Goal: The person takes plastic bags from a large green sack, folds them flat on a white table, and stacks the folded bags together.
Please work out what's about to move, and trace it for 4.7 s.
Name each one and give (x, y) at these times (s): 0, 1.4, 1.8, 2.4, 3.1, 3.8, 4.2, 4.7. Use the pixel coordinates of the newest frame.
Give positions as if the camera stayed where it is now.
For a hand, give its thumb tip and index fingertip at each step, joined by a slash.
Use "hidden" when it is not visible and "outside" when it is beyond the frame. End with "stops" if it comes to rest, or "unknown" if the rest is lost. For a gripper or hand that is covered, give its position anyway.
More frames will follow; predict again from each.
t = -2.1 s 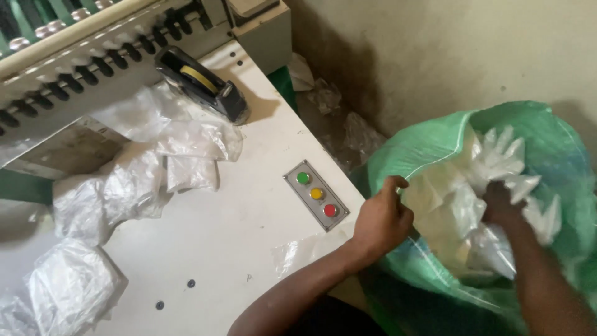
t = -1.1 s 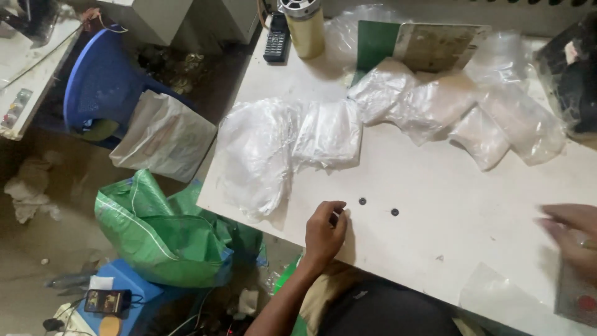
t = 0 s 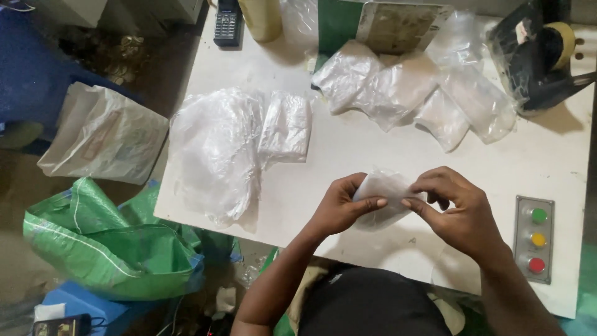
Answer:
folded clear plastic bag packet: (384, 198) (394, 211) (371, 180) (372, 193) (360, 188) (364, 190) (383, 218) (380, 230)
left hand: (384, 201)/(381, 197) (359, 198)/(371, 189) (367, 173)/(373, 141) (363, 190)/(364, 167) (344, 191)/(341, 166) (385, 208)/(386, 210) (358, 200)/(358, 190) (369, 206)/(373, 199)
right hand: (404, 202)/(409, 194) (444, 240)/(430, 205) (371, 174)/(381, 191) (413, 161)/(428, 138) (359, 184)/(374, 147) (424, 203)/(433, 176) (413, 211)/(420, 203) (392, 208)/(387, 202)

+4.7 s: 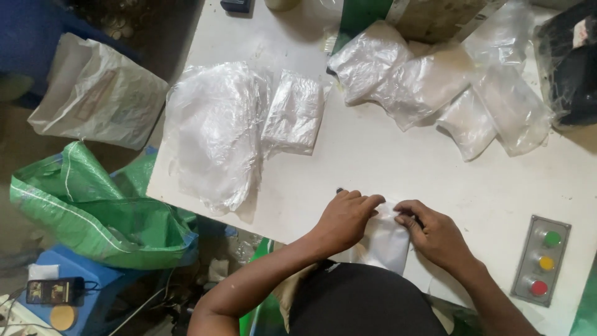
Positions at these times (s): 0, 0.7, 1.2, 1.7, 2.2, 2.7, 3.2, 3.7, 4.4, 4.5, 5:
folded clear plastic bag packet: (384, 238) (384, 243) (371, 211) (351, 183) (386, 181) (435, 195) (469, 185) stops
folded clear plastic bag packet: (294, 113) (294, 113) (294, 113) (294, 113) (294, 113) (294, 113) (390, 227) (394, 223) (389, 243) (389, 245) (372, 213)
left hand: (376, 211)/(381, 203) (374, 216)/(374, 214) (353, 202)/(350, 205) (346, 190)/(342, 188) (404, 205)/(403, 203) (342, 172)/(339, 156) (396, 211)/(403, 208) (381, 198)/(379, 185) (379, 218)/(379, 209) (378, 219)/(376, 214) (360, 211)/(357, 210)
right hand: (400, 217)/(395, 209) (388, 222)/(397, 224) outside outside (410, 191)/(413, 202) (438, 207)/(450, 194) (392, 223)/(395, 210) (406, 207)/(414, 193) (396, 223)/(405, 226) (395, 220)/(402, 227) outside

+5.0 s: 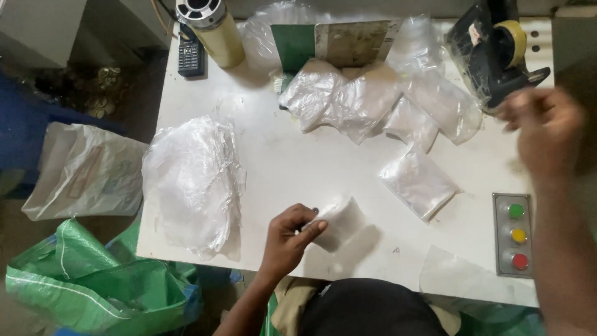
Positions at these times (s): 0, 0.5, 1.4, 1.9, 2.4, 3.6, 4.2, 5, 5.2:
folded clear plastic bag packet: (338, 224) (318, 192) (401, 223) (484, 173) (473, 182) stops
folded clear plastic bag packet: (364, 102) (364, 102) (364, 102) (383, 91) (368, 213) (365, 252) (331, 220) (362, 196) (359, 195)
left hand: (325, 224)/(324, 225) (319, 203)/(316, 205) (374, 208)/(385, 208) (364, 121)/(376, 119) (371, 224)/(364, 210) (358, 235)/(351, 224) (321, 214)/(318, 214) (374, 216)/(376, 222) (371, 216)/(375, 225)
right hand: (520, 94)/(519, 97) (542, 84)/(541, 95) (403, 225)/(404, 209) (442, 196)/(447, 187) (377, 209)/(381, 217) (365, 234)/(373, 238) (548, 44)/(525, 73) (526, 127)/(530, 127) (454, 184)/(443, 176)

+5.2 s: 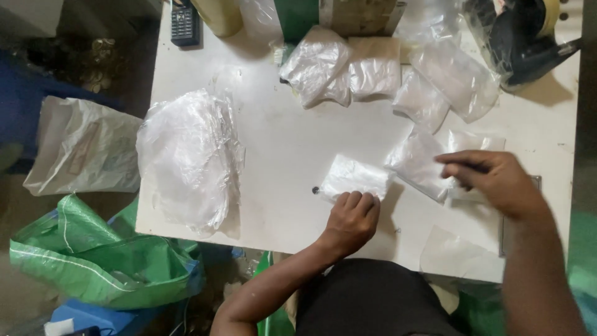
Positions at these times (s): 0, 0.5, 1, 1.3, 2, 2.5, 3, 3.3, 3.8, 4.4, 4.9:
folded clear plastic bag packet: (355, 178) (385, 201) (396, 228) (461, 172) (470, 166) stops
folded clear plastic bag packet: (457, 80) (457, 80) (457, 80) (457, 80) (351, 191) (332, 190) (323, 190) (334, 215) (337, 234) (332, 247) (280, 193)
left hand: (367, 201)/(370, 210) (378, 210)/(377, 209) (384, 220)/(383, 214) (367, 201)/(364, 191) (315, 216)/(311, 190) (310, 215)/(303, 184) (324, 221)/(304, 199) (320, 219)/(317, 216) (327, 210)/(322, 201) (329, 232)/(326, 231) (278, 206)/(276, 203)
right hand: (455, 169)/(444, 160) (387, 204)/(401, 160) (407, 236)/(400, 223) (483, 158)/(491, 145) (372, 173)/(366, 168) (256, 244)/(252, 189) (334, 182)/(336, 154) (344, 218)/(335, 211) (341, 206)/(337, 200) (339, 229)/(345, 231) (582, 28)/(561, 39)

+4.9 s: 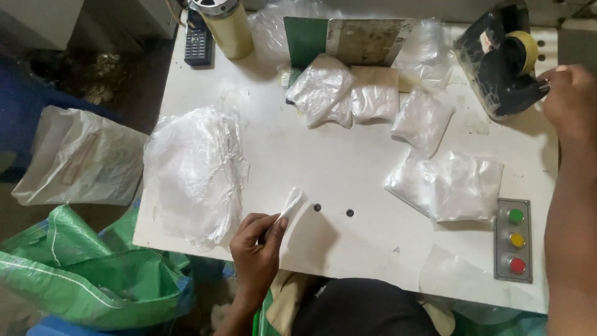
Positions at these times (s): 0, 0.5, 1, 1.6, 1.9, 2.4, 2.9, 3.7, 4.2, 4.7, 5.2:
folded clear plastic bag packet: (290, 207) (325, 202) (350, 209) (453, 185) (460, 179) (460, 179) (460, 179) (460, 179) (460, 179) (433, 188) (404, 200)
folded clear plastic bag packet: (374, 93) (374, 93) (374, 93) (374, 93) (374, 93) (426, 127) (465, 191) (464, 201) (339, 222) (364, 242) (373, 238)
bunch of folded plastic bag packets: (321, 91) (321, 91) (321, 91) (321, 91) (321, 91) (321, 91) (329, 90) (358, 132) (349, 213) (369, 233) (371, 229)
left hand: (285, 221)/(283, 217) (328, 218)/(326, 212) (361, 220)/(361, 223) (347, 215)/(347, 208) (350, 216)/(350, 210) (329, 195)/(327, 184) (317, 94)/(301, 76) (352, 136)/(346, 129) (341, 215)/(333, 206) (360, 238)/(360, 223) (385, 239)/(368, 212)
right hand: (561, 70)/(543, 78) (521, 126)/(519, 133) (361, 213)/(370, 220) (441, 194)/(448, 181) (385, 135)/(385, 126) (457, 128)/(463, 113) (495, 184)/(504, 167) (478, 202)/(518, 181) (444, 191)/(438, 176) (455, 194)/(464, 199) (406, 215)/(440, 189)

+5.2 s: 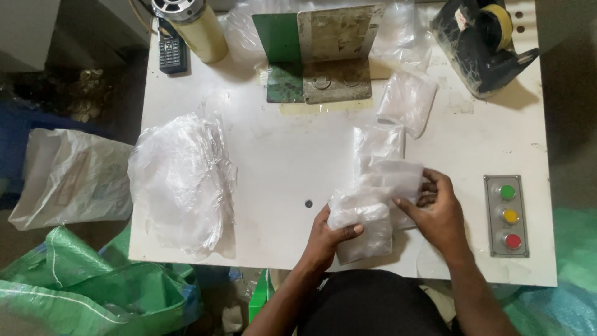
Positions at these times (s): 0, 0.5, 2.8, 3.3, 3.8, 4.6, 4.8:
folded clear plastic bag packet: (392, 187) (370, 209) hidden hidden hidden hidden hidden
folded clear plastic bag packet: (362, 229) (336, 231) hidden hidden hidden hidden hidden
bunch of folded plastic bag packets: (360, 219) (343, 220) hidden hidden hidden hidden hidden
loose stack of clear plastic bags: (401, 35) (401, 35) (401, 35) (401, 35) (401, 35) (388, 35) (378, 16)
left hand: (373, 228)/(357, 202) (340, 230)/(326, 205) (400, 217)/(401, 199) (346, 181)/(346, 158) unknown
right hand: (395, 202)/(427, 172) (403, 219)/(393, 194) unknown

